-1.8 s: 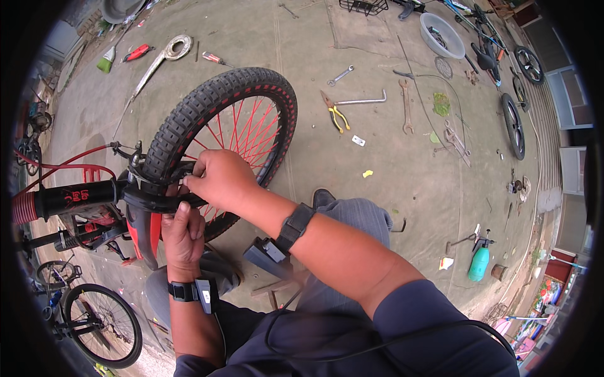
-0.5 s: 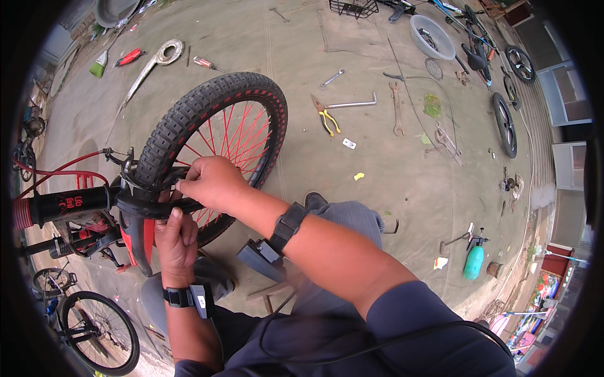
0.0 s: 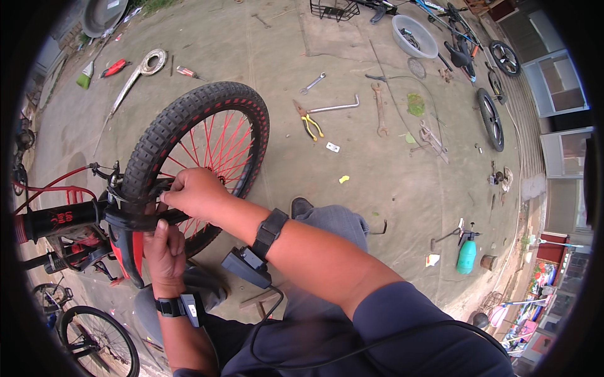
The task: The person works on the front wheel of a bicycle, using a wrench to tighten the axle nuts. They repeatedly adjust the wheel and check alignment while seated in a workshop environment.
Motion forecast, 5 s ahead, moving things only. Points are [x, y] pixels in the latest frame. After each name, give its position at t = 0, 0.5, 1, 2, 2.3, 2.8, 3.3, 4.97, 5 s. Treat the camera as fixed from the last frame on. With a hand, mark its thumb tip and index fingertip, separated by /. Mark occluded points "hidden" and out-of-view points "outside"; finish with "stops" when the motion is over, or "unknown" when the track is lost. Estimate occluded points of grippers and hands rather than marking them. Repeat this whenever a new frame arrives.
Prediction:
small gray brake pad: hidden hidden hidden [238, 168] [170, 188] stops
left hand: [161, 221]/[154, 198] [163, 222]/[154, 196] [167, 220]/[157, 195] [168, 218]/[159, 192] [169, 219]/[160, 192] [175, 217]/[162, 192] [178, 217]/[166, 192] stops
right hand: [167, 193]/[174, 200] [169, 195]/[175, 201] [169, 191]/[172, 203] [239, 176]/[247, 160] [178, 199]/[171, 184] [177, 187]/[169, 185] [180, 188]/[173, 184] [177, 181]/[171, 178] [176, 181]/[170, 179]

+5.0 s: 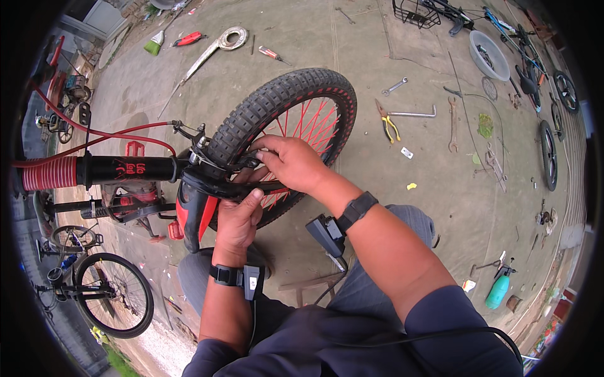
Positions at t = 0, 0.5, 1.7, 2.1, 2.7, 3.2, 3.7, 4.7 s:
small silver wrench: hidden hidden hidden [222, 214] [241, 237] [245, 234] [234, 236] [230, 228]
small gray brake pad: [252, 159] [251, 159] [261, 153] [277, 156] [272, 223] [274, 213] [264, 216] [260, 224]
left hand: [259, 191]/[252, 165] [259, 190]/[250, 165] [259, 191]/[250, 166] [245, 201]/[235, 191] [259, 229]/[268, 228] [265, 221]/[269, 229] [252, 225]/[260, 227] [251, 222]/[251, 216]
right hand: [262, 156]/[255, 152] [258, 153]/[256, 151] [264, 143]/[266, 151] [284, 148]/[284, 158] [274, 221]/[273, 221] [278, 223]/[282, 218] [276, 226]/[276, 225] [281, 207]/[281, 212]

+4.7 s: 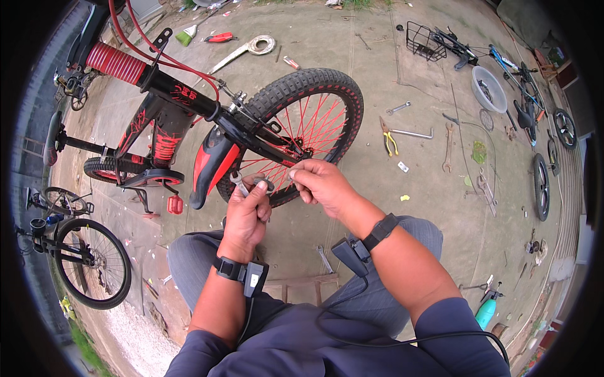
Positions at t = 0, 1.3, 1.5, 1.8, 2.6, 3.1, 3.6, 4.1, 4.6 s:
small silver wrench: [241, 186] [243, 176] [250, 168] [252, 165] [252, 168] stops
left hand: [262, 183]/[262, 178] [260, 163]/[263, 163] [264, 158]/[265, 158] [266, 158]/[267, 159] [264, 160]/[268, 159] stops
right hand: [292, 172]/[290, 178] [287, 147]/[284, 145] [283, 145]/[280, 143] [277, 146]/[275, 148] [290, 112]/[292, 125] [283, 119]/[277, 129] [279, 117]/[278, 128] [278, 115]/[282, 130] [279, 119]/[276, 127]

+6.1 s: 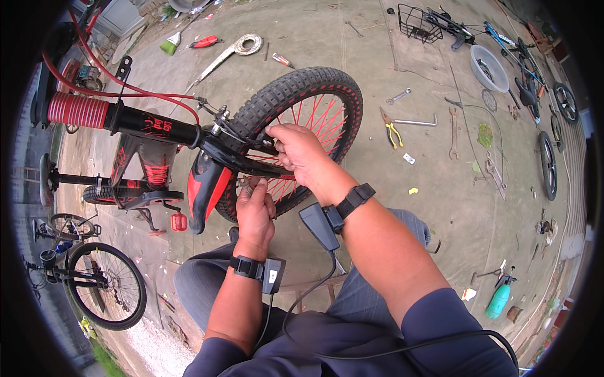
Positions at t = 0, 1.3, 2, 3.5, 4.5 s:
small silver wrench: [246, 188] [232, 181] [232, 175] stops
left hand: [261, 179]/[264, 178] [255, 179]/[252, 158] [255, 174]/[251, 147] stops

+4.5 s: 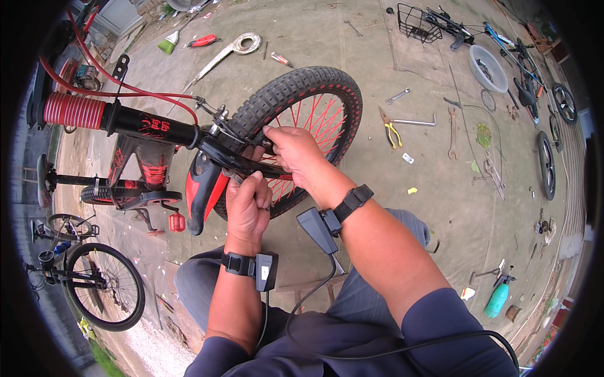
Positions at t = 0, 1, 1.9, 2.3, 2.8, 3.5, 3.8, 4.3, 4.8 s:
small silver wrench: [235, 175] [238, 178] [239, 177] [240, 176] [240, 177] [238, 178] [237, 178] [232, 188] [234, 203]
left hand: [259, 172]/[254, 147] [261, 165]/[252, 148] [266, 166]/[253, 147] [267, 166]/[255, 146] [264, 166]/[253, 147] [261, 164]/[250, 147] [261, 167]/[251, 151] [257, 178]/[249, 162] [258, 197]/[254, 184]
right hand: [267, 126]/[267, 143] [265, 127]/[265, 141] [266, 128]/[265, 140] [265, 126]/[264, 138] [286, 132]/[277, 135] [302, 156]/[294, 151] [307, 152]/[295, 148] [295, 154]/[286, 148] [288, 154]/[283, 150]

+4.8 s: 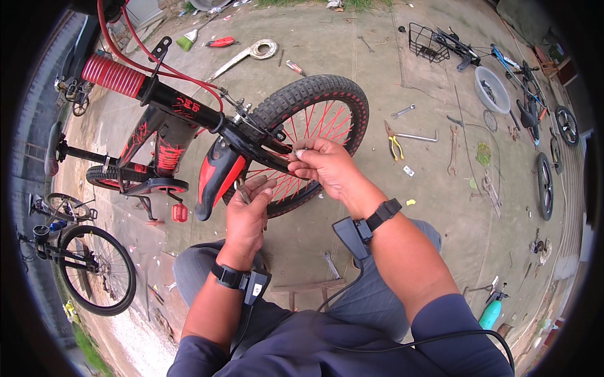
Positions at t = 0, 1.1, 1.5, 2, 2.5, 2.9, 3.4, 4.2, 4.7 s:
small silver wrench: [243, 192] [253, 188] [253, 188] [250, 191] [251, 191] [251, 191] [245, 200] [250, 205] [257, 227]
small gray brake pad: [297, 149] [282, 183] [288, 161] [285, 140] [283, 138] [299, 184] [320, 241] stops
left hand: [267, 188]/[264, 178] [274, 179]/[278, 185] [272, 179]/[276, 187] [269, 181]/[273, 187] [270, 181]/[274, 189] [268, 182]/[273, 190] [262, 195]/[265, 202] [259, 209]/[263, 215] [268, 230]/[267, 236]
right hand: [299, 151]/[294, 148] [287, 176]/[283, 177] [289, 161]/[289, 160] [286, 141]/[287, 139] [286, 138]/[289, 136] [310, 120]/[312, 121] [351, 135]/[350, 139] [334, 214]/[335, 219] [316, 243]/[323, 249]

